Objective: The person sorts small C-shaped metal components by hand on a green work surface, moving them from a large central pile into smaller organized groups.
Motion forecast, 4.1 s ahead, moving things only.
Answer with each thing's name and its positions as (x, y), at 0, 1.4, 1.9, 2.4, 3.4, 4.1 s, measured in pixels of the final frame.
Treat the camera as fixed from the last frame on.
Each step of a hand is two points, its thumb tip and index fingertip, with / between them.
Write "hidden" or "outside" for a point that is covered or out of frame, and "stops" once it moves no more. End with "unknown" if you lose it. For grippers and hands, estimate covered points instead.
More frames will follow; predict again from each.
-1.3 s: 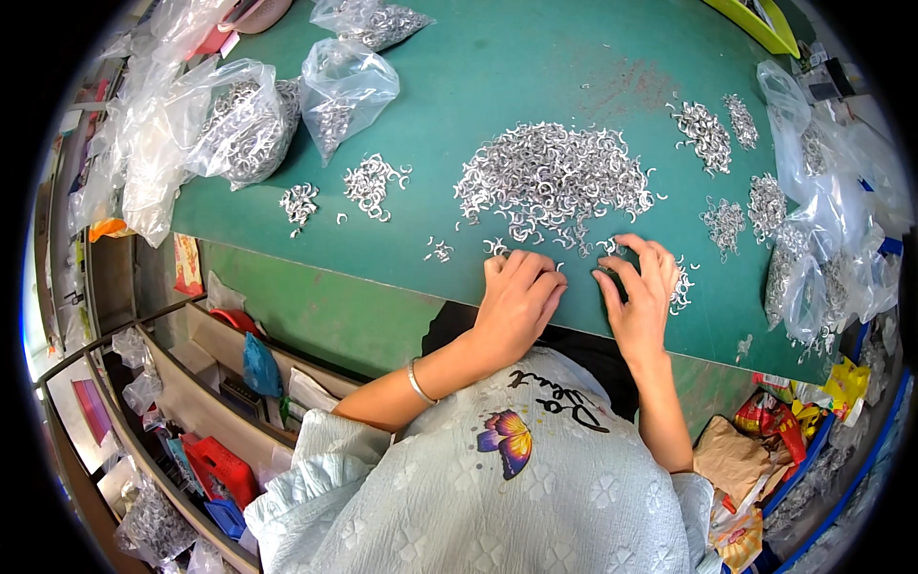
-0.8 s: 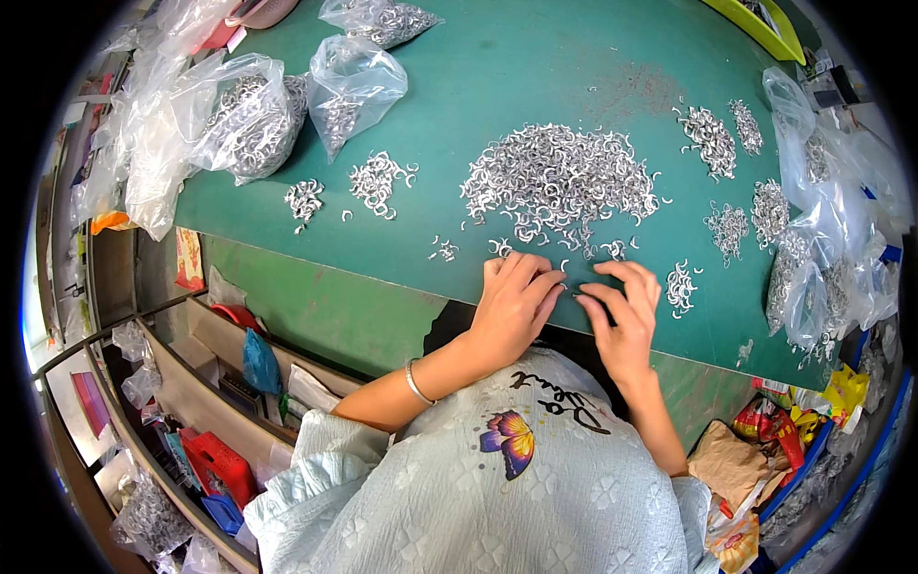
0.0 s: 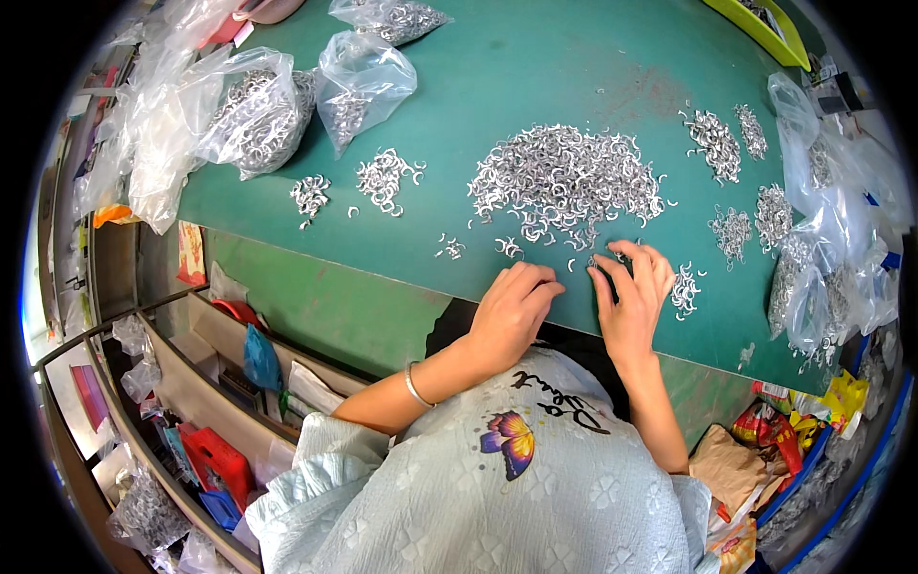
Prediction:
left hand: (547, 300)/(561, 287) (544, 292)/(559, 279) (557, 300)/(559, 277) (522, 293)/(526, 281) (490, 297)/(498, 289) (502, 316)/(508, 307)
right hand: (593, 271)/(601, 259) (732, 246)/(733, 243) (594, 267)/(603, 252) (592, 293)/(596, 286) (569, 293)/(575, 282) (497, 275)/(495, 269)

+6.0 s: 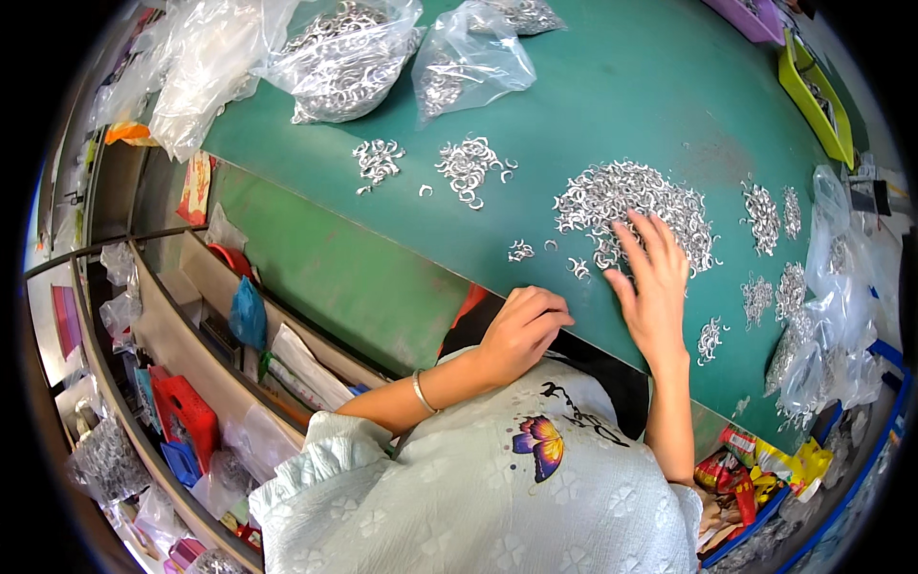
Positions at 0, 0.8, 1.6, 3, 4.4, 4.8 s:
small bunch of C-shaped metal pieces: (578, 267) (578, 267) (578, 267) hidden (589, 280) (591, 281)
left hand: (554, 325)/(568, 321) (574, 315)/(589, 306) (576, 314)/(583, 298) (571, 310)/(592, 287) (583, 308)/(598, 287) (596, 337)/(609, 318)
right hand: (607, 273)/(613, 231) (620, 311)/(632, 278) (620, 304)/(632, 296) (663, 323)/(683, 286) (605, 331)/(610, 306) (616, 326)/(624, 298)

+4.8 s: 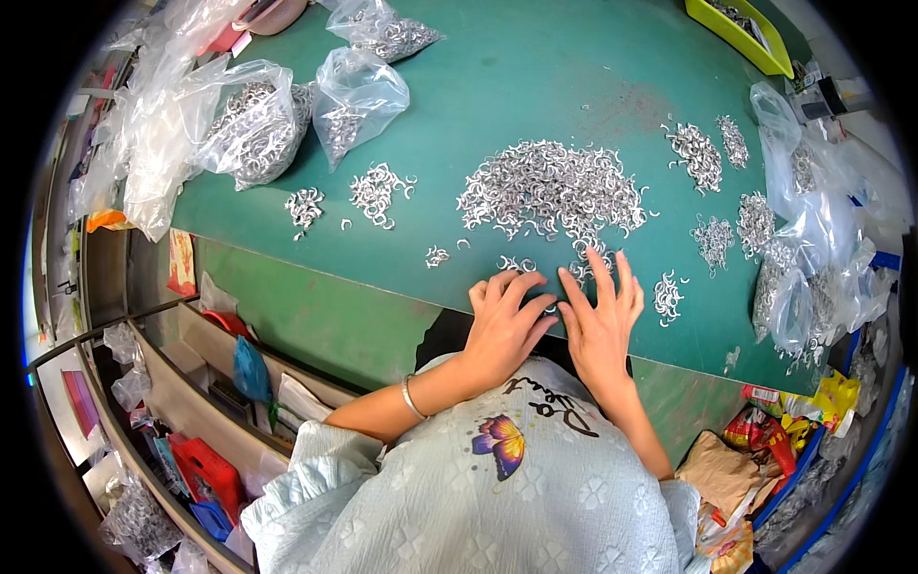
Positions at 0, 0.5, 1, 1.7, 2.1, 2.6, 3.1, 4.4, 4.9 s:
small bunch of C-shaped metal pieces: (516, 265) (516, 265) (516, 265) (516, 265) (534, 272) (530, 269) (524, 270) stops
left hand: (547, 323)/(552, 301) (537, 324)/(539, 304) (514, 309)/(524, 293) (565, 305)/(590, 282) (539, 290)/(551, 275) (542, 289)/(548, 277) (540, 293)/(547, 275) (549, 301)/(557, 282) (547, 329)/(551, 318)
right hand: (564, 307)/(563, 277) (559, 336)/(560, 300) (547, 364)/(556, 312) (600, 312)/(625, 262) (562, 333)/(579, 281) (579, 313)/(588, 270) (569, 325)/(568, 287) (565, 322)/(571, 280) (566, 328)/(572, 292)

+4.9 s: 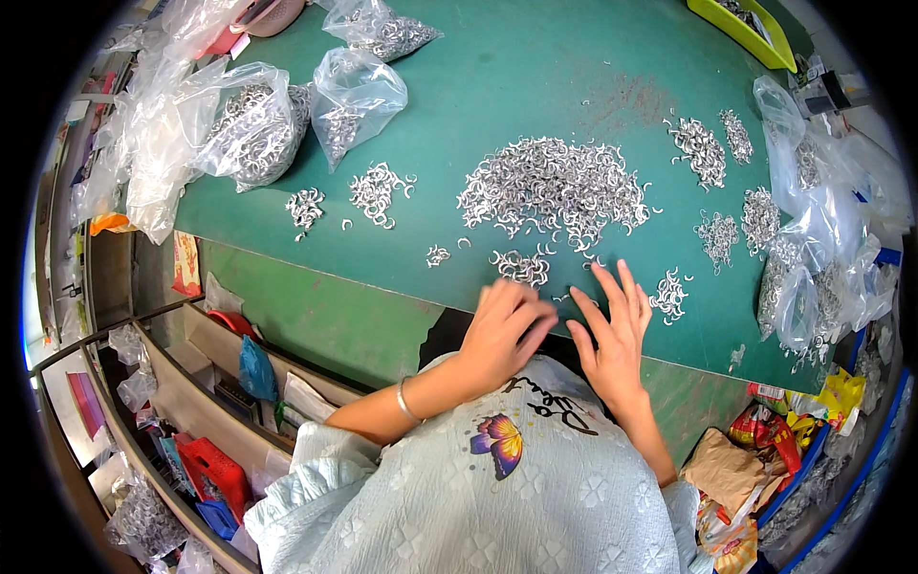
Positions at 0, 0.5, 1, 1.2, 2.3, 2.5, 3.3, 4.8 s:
small bunch of C-shaped metal pieces: (522, 267) (522, 267) (522, 267) (522, 267) (544, 261) (554, 257) hidden hidden
left hand: (550, 326)/(553, 315) (530, 316)/(552, 316) (524, 329)/(539, 326) (487, 342)/(505, 344) (448, 263)/(459, 242) (459, 264)/(460, 245) (499, 258)/(503, 237) (515, 290)/(512, 280)
right hand: (568, 325)/(574, 289) (536, 365)/(539, 310) (540, 375)/(534, 351) (547, 351)/(544, 334) (525, 323)/(523, 267) (528, 323)/(530, 264) (537, 313)/(537, 268) (536, 285)/(541, 238)

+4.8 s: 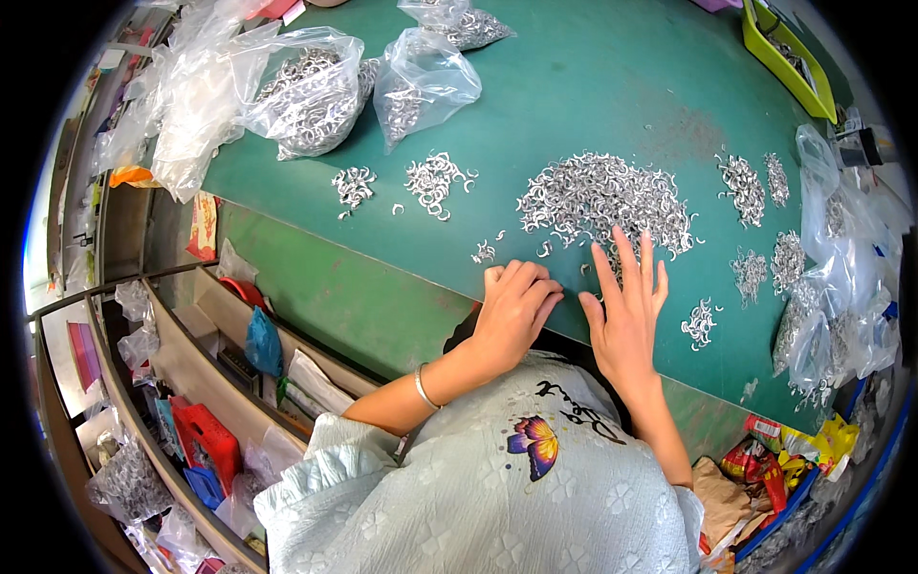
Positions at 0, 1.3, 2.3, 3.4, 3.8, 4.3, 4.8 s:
left hand: (557, 299)/(557, 289) (555, 299)/(557, 286) (541, 302)/(547, 289) (540, 302)/(550, 285) (541, 300)/(542, 275) (529, 296)/(526, 283) (507, 280)/(506, 274)
right hand: (579, 296)/(591, 253) (569, 279)/(574, 243) (571, 286)/(586, 241) (567, 283)/(571, 250) (570, 285)/(569, 267) (571, 297)/(575, 292) (775, 397)/(777, 398)

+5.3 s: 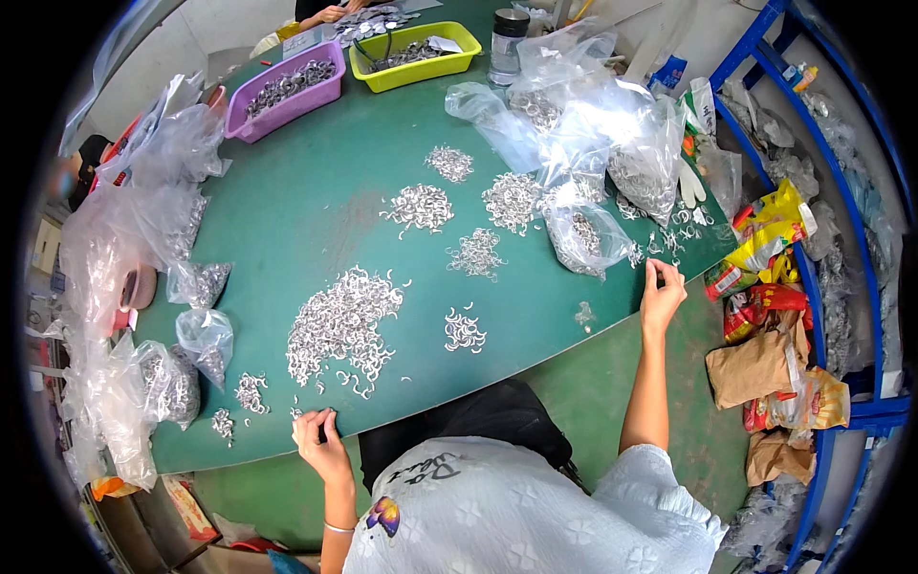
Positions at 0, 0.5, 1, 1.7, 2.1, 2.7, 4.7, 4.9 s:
left hand: (331, 414)/(326, 414) (335, 408)/(330, 407) (316, 406)/(311, 407) (307, 399)/(298, 393) (362, 463)/(363, 457) (404, 485)/(414, 485) (350, 400)/(325, 384) (366, 399)/(350, 377)
right hand: (648, 263)/(650, 261) (526, 312)/(520, 304) (504, 313)/(497, 304) (506, 308)/(502, 299) (493, 399)/(485, 403) (527, 382)/(533, 383) (392, 388)/(374, 380) (385, 373)/(369, 363)

